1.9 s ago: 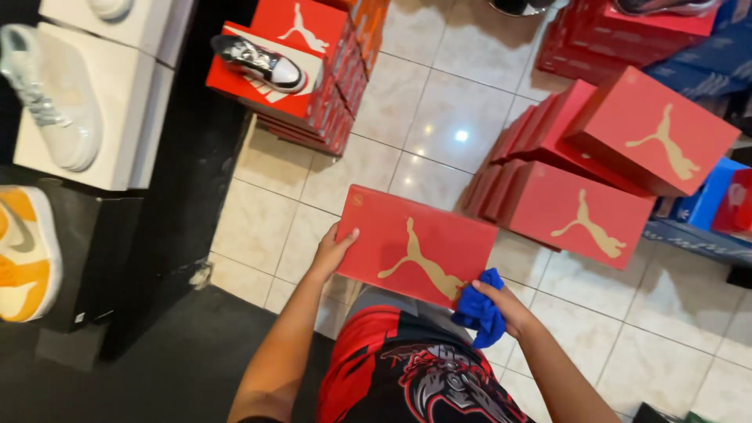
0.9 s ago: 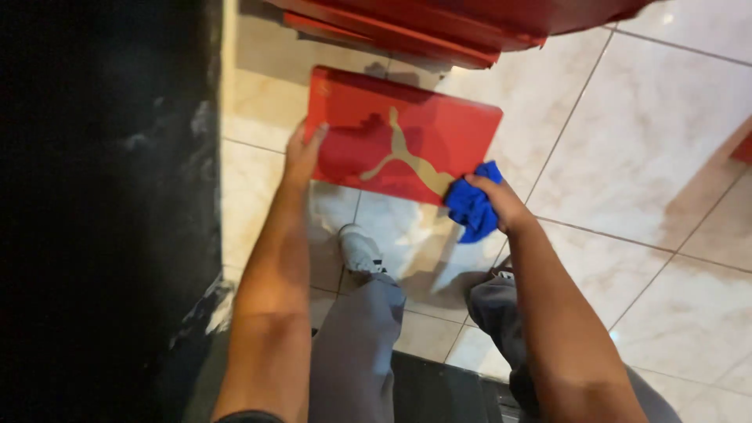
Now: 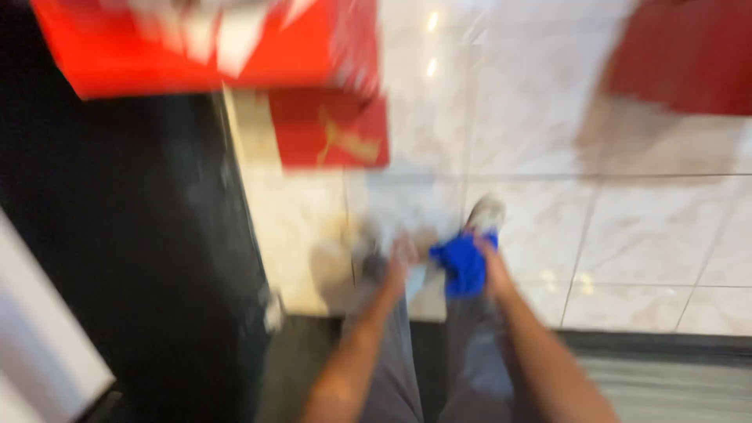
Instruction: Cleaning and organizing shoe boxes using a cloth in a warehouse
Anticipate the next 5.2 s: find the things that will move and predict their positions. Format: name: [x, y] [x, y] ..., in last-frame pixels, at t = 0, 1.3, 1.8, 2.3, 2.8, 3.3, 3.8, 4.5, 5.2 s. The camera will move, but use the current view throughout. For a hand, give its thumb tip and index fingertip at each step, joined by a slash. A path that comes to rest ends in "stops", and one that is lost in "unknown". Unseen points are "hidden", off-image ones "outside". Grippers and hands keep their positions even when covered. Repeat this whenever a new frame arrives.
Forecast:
blue cloth: [463, 263] outside outside outside outside [750, 179] outside outside outside
left hand: [408, 246]/[399, 229] outside outside outside outside outside outside outside outside
right hand: [475, 237]/[468, 235] outside outside outside outside outside outside outside outside

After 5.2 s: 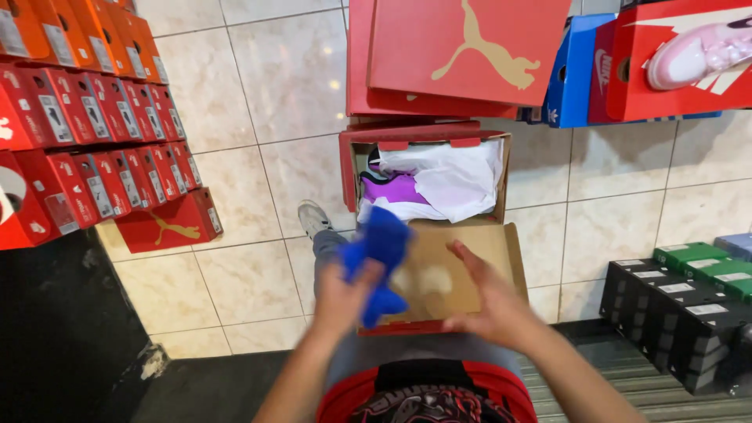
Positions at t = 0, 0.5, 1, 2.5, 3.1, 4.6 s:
blue cloth: [378, 261] [443, 256] [431, 261] [274, 301] [211, 252] [455, 174]
red Puma shoe box: [432, 217] [432, 231] [434, 224] [205, 280] [166, 237] [159, 223]
red Puma shoe box: hidden hidden hidden [328, 209] hidden [420, 158]
left hand: [368, 262]/[367, 251] [356, 260]/[356, 250] [360, 264]/[360, 248] [159, 284]/[164, 283] [124, 236]/[131, 246] [366, 175]/[346, 168]
right hand: [444, 315]/[454, 247] [423, 262]/[429, 233] [440, 273]/[432, 254] [252, 288]/[265, 279] [197, 238]/[204, 233] [444, 188]/[451, 157]

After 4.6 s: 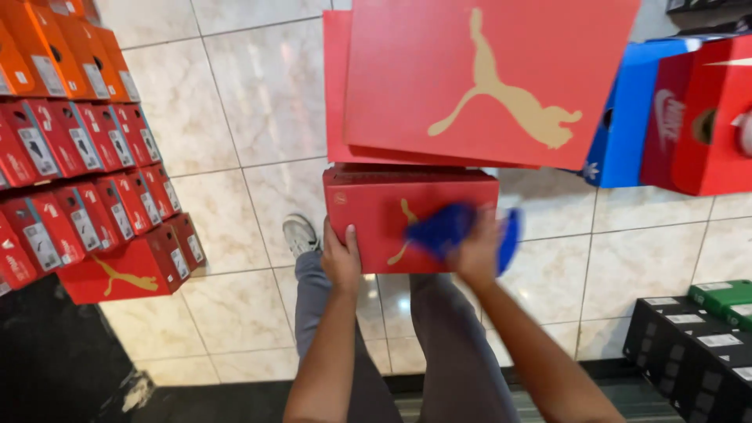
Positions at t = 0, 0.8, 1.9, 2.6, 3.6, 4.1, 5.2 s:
blue cloth: [456, 233] [402, 203] [459, 220] [483, 201] [407, 335] [477, 342] [413, 355]
red Puma shoe box: [411, 223] [396, 235] [398, 231] [404, 228] [415, 230] [424, 274] [431, 276]
left hand: [350, 227]/[328, 217] [345, 237]/[323, 224] [334, 235]/[324, 219] [335, 233]/[324, 217] [335, 249]/[327, 228] [356, 343]/[350, 328] [343, 334]/[347, 314]
right hand: [442, 247]/[452, 213] [330, 189]/[346, 190] [409, 246]/[411, 219] [489, 180]/[503, 169] [423, 323]/[415, 314] [493, 326]/[483, 301] [427, 356]/[406, 340]

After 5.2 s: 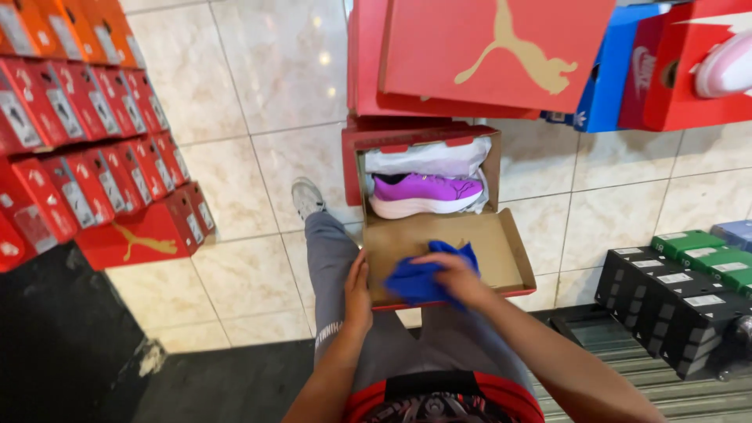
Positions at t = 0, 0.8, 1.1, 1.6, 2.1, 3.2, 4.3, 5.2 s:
blue cloth: [425, 275] [493, 208] [478, 222] [344, 301] [196, 289] [196, 273] [408, 142] [432, 148]
red Puma shoe box: [437, 211] [429, 174] [417, 184] [278, 260] [132, 252] [112, 246] stops
left hand: [364, 262]/[364, 247] [372, 176]/[356, 168] [354, 185]/[342, 179] [194, 276]/[200, 269] [69, 262]/[80, 260] [138, 279]/[147, 277] [366, 156]/[334, 154] [370, 163]/[346, 156]
right hand: [437, 276]/[419, 263] [471, 179]/[485, 165] [463, 197]/[470, 186] [328, 273]/[330, 260] [182, 267]/[188, 257] [180, 255]/[191, 250] [416, 148]/[444, 122] [411, 133]/[418, 130]

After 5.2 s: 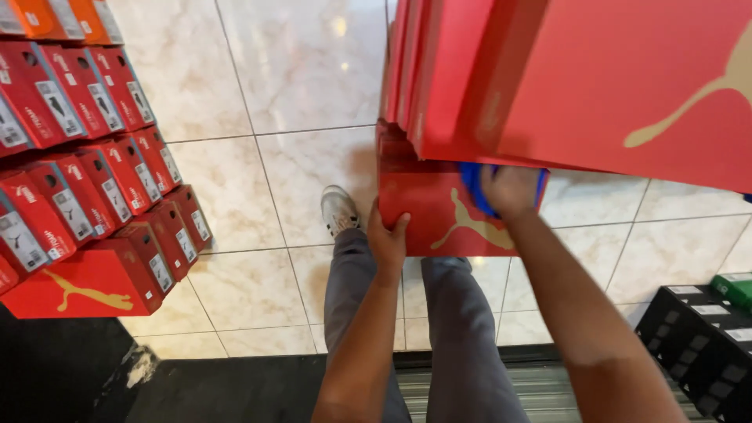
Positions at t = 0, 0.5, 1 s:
blue cloth: [484, 188] [435, 170] [480, 197]
right hand: [460, 166]/[468, 162] [440, 107]/[405, 112] [456, 210]/[464, 183]

